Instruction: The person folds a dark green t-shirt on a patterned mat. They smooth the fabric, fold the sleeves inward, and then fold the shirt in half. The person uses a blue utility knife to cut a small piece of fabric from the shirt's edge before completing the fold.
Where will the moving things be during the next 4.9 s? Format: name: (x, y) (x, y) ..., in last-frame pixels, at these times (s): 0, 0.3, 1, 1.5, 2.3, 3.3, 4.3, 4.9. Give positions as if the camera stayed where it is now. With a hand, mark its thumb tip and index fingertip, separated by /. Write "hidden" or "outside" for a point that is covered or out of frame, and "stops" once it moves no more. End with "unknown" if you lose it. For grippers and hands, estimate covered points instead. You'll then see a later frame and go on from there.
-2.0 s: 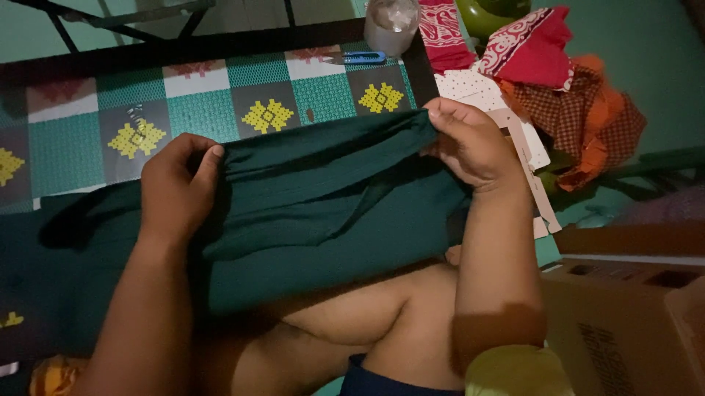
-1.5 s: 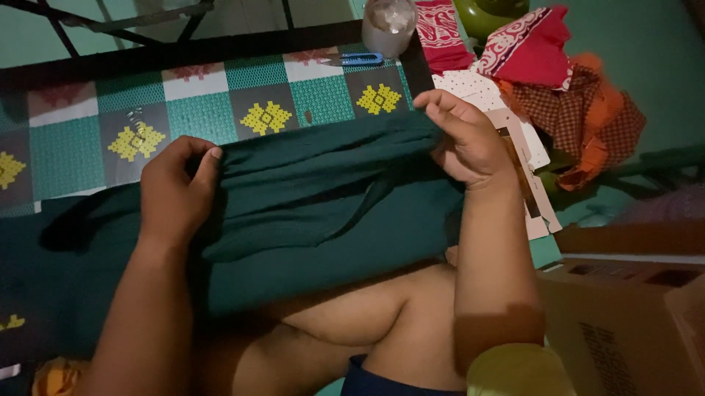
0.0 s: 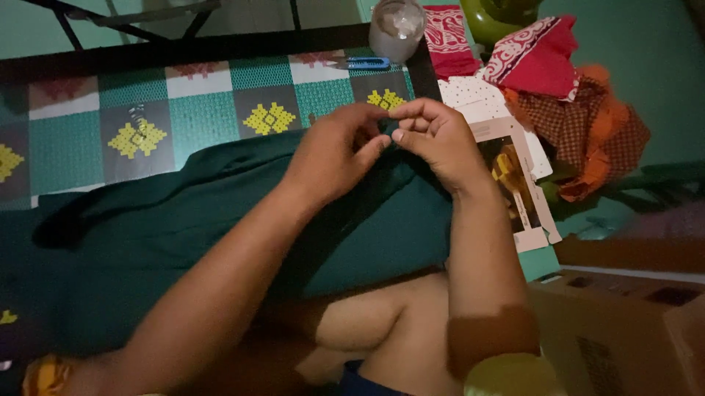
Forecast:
dark green t-shirt: (242, 204) (237, 201) (225, 202) (215, 201) stops
blue thread snips: (362, 64) (362, 64) (362, 64) (357, 61) (423, 102) (390, 136) (385, 134) (384, 132)
left hand: (382, 141)/(387, 117) (375, 140)/(376, 136) (366, 130)/(367, 137) (364, 130)/(363, 138) (363, 128)/(369, 130) (361, 120)/(365, 124) stops
right hand: (392, 137)/(393, 112) (389, 137)/(388, 113) (391, 129)/(392, 114) (367, 81)/(362, 61) (433, 115)/(409, 108) (393, 146)/(391, 121) (385, 142)/(385, 119) (383, 139)/(383, 117)

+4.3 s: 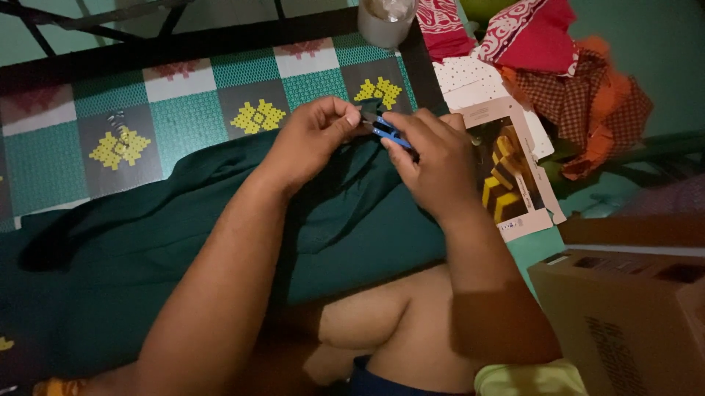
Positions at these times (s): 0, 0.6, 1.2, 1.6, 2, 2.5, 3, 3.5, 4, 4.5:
dark green t-shirt: (209, 215) (207, 215) (208, 216) (208, 216) (209, 219) (200, 241) (203, 270) (186, 275) (173, 286) (144, 310)
blue thread snips: (384, 130) (383, 128) (421, 100) (412, 105) stops
left hand: (362, 113)/(365, 119) (363, 115)/(365, 117) (327, 93)/(339, 78) (357, 113)/(354, 105) (338, 96)/(337, 91) (313, 88)/(316, 84) (122, 192)/(114, 167) (32, 250)/outside outside outside
right hand: (385, 139)/(384, 114) (383, 136)/(381, 113) (422, 112)/(428, 86) (418, 112)/(422, 89) (366, 135)/(388, 154) (403, 144)/(412, 153) (405, 141)/(416, 158) (412, 136)/(415, 145) (408, 140)/(410, 139) (404, 144)/(412, 147)

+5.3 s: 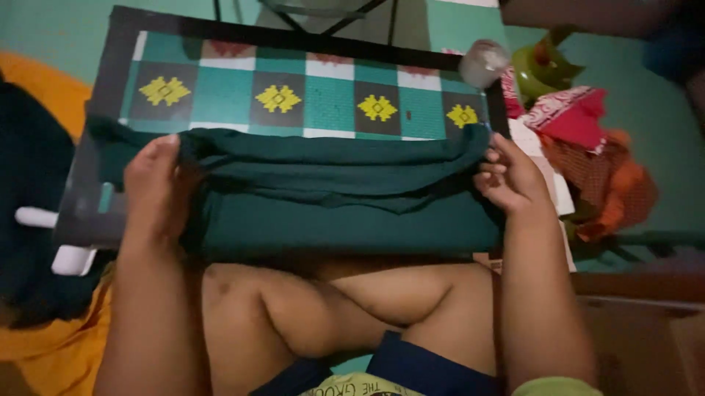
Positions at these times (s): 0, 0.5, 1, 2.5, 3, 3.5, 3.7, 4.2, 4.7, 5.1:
dark green t-shirt: (319, 189) (315, 200) (335, 194) (333, 172) (328, 175) (340, 179) (335, 174) stops
blue thread snips: (487, 126) (487, 126) (487, 126) (487, 126) (487, 126) (487, 126) (487, 126) (495, 108) (409, 83) (409, 83)
left hand: (173, 139)/(183, 141) (180, 139)/(192, 150) (187, 141)/(196, 145) (232, 80)/(230, 79) (221, 201)/(234, 167) (218, 88)/(213, 84) (198, 96)/(187, 92) (200, 103)/(190, 86) (291, 135)/(265, 100) (278, 126)/(251, 94)
right hand: (495, 135)/(498, 149) (457, 132)/(471, 140) (513, 147)/(520, 132) (451, 99)/(456, 103) (464, 175)/(460, 164) (464, 109)/(466, 111) (487, 125)/(499, 111) (494, 105)/(487, 101) (441, 107)/(441, 97) (467, 126)/(468, 120)

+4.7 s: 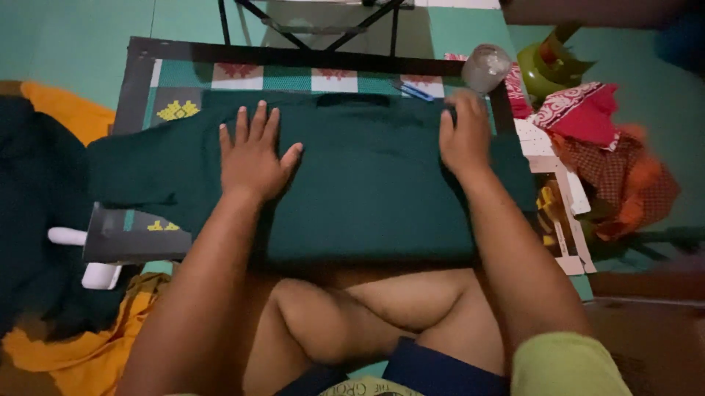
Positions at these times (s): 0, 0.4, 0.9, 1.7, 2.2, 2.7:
left hand: (301, 147)/(275, 114) (288, 139)/(261, 109) (286, 138)/(263, 111) (278, 129)/(262, 98) (70, 235)/(33, 216) (127, 266)/(99, 277)
right hand: (446, 112)/(446, 101) (473, 128)/(474, 122) (491, 137)/(496, 126) (434, 141)/(438, 113) (450, 180)/(450, 152) (420, 207)/(426, 172)

